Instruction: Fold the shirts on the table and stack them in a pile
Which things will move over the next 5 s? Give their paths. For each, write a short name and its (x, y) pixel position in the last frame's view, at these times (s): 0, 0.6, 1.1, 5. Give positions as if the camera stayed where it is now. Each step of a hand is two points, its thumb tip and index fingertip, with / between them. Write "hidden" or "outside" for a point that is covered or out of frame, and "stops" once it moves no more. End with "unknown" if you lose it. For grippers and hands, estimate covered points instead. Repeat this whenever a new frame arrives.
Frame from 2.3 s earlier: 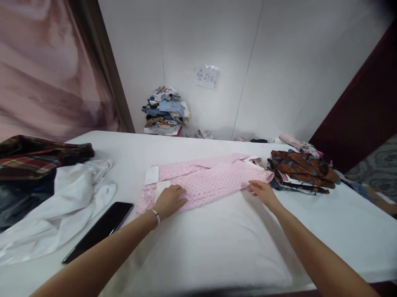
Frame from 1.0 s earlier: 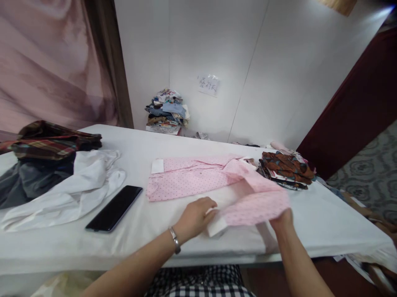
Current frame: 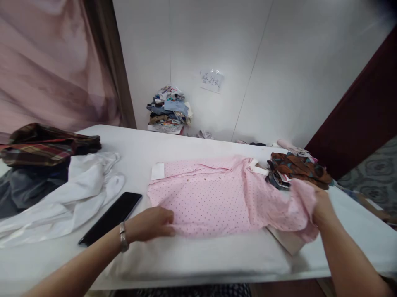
pink polka-dot shirt: (214, 198) (203, 202) (201, 197) (207, 189)
left hand: (172, 223)/(171, 225) (167, 173)/(165, 175) (168, 135)/(164, 132) unknown
right hand: (286, 188)/(279, 179) (234, 170)/(230, 167) (223, 142)/(225, 138) (280, 193)/(287, 201)

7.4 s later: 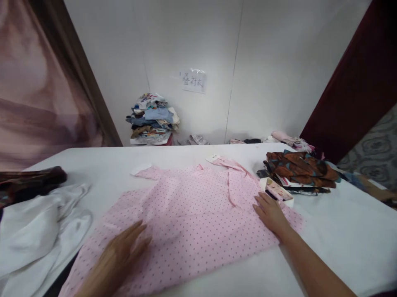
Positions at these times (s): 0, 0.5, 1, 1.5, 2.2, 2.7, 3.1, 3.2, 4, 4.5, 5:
pink polka-dot shirt: (192, 219) (205, 215) (219, 213) (212, 205) (183, 215) (192, 237) (194, 222) (194, 220) (185, 220) (194, 219) (200, 218)
left hand: (148, 239)/(149, 225) (232, 169)/(237, 162) (239, 161)/(237, 160) (240, 139)/(235, 142) (176, 279)/(184, 258) (142, 249)/(150, 249) (126, 275)/(142, 262) (124, 280)/(139, 262) (116, 286)/(132, 266) (113, 290)/(126, 276) outside/(129, 280)
right hand: (255, 206)/(254, 199) (257, 205)/(255, 198) (257, 221)/(261, 228) (257, 214)/(251, 210) (257, 217)/(253, 207) unknown

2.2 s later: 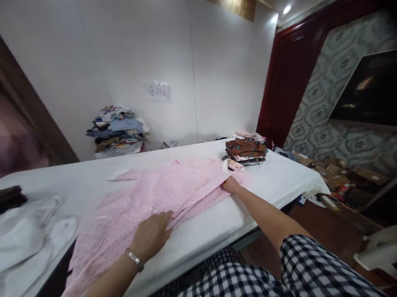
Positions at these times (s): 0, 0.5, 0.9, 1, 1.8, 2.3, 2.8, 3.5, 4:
pink polka-dot shirt: (166, 196) (174, 198) (176, 197) (176, 196) (168, 200) (177, 203) (183, 205) (177, 211) (177, 208)
left hand: (167, 226)/(171, 216) (139, 207)/(145, 208) (127, 237)/(138, 229) (126, 242)/(135, 230) (119, 249)/(129, 236) (118, 247)/(127, 240) (128, 249)/(130, 239) (143, 238)/(146, 224) (141, 235)/(144, 224)

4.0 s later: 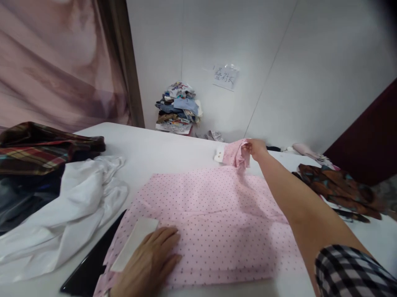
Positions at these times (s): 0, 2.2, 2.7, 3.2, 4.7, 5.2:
pink polka-dot shirt: (214, 223) (224, 231) (234, 250) hidden (216, 242) (218, 241)
left hand: (176, 254)/(182, 237) (165, 211)/(170, 216) (172, 227)/(170, 229) unknown

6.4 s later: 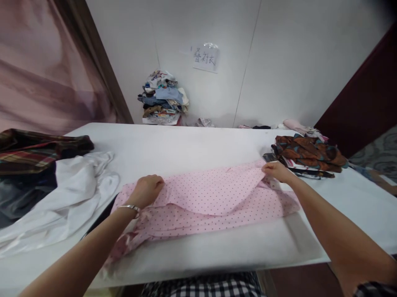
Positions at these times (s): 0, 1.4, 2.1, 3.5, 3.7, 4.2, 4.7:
pink polka-dot shirt: (202, 202) (203, 197) (206, 206) (224, 217) (220, 220) (232, 206) (238, 206)
left hand: (164, 183)/(163, 186) (150, 174)/(151, 180) (144, 182)/(138, 181) (93, 244)/(107, 238) (90, 231)/(94, 222) (134, 193)/(119, 197) (125, 194)/(124, 194)
right hand: (263, 168)/(263, 172) (254, 177)/(252, 173) (220, 193)/(219, 182) (224, 192)/(221, 181) (219, 198)/(215, 184) (213, 210)/(206, 198) (214, 208)/(206, 198)

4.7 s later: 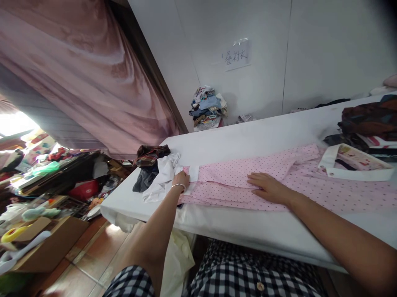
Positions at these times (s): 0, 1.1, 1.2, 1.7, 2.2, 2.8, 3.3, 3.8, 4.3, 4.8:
pink polka-dot shirt: (267, 181) (297, 179) (290, 175) (290, 175) (290, 175) (250, 183) (258, 181) (242, 181) (244, 180) (253, 177)
left hand: (188, 176)/(187, 177) (237, 162)/(235, 159) (234, 167)/(232, 162) (236, 178)/(233, 169) (235, 177)/(233, 168) (237, 177)/(234, 169) (216, 174)/(211, 171) (202, 173)/(200, 170) (213, 160)/(211, 155) (242, 180)/(239, 172)
right hand: (252, 191)/(245, 183) (256, 184)/(253, 185) (257, 181)/(257, 184) (260, 180)/(254, 175) (339, 162)/(342, 156) (378, 175)/(390, 168) (235, 190)/(234, 179) (232, 191)/(232, 179) (237, 174)/(236, 167) (273, 188)/(279, 170)

